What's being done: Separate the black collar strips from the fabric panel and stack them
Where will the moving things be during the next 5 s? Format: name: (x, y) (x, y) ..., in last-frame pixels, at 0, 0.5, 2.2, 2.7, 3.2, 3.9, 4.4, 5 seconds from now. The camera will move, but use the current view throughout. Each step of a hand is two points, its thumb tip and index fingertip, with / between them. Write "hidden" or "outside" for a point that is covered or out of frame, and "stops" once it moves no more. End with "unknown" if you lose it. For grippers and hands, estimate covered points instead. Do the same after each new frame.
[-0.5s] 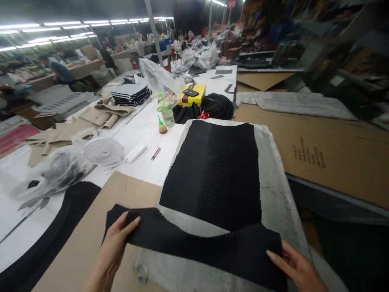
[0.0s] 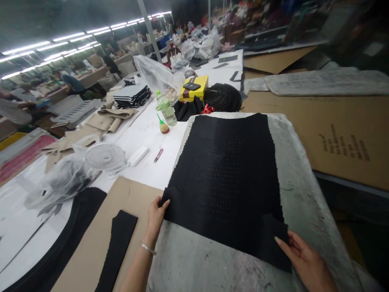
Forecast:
left hand: (170, 200)/(168, 202) (170, 198)/(167, 202) (169, 200)/(167, 206) (170, 199)/(167, 203) (189, 207)/(182, 199) (195, 210)/(185, 200) (196, 212)/(185, 200) (200, 229)/(202, 216)

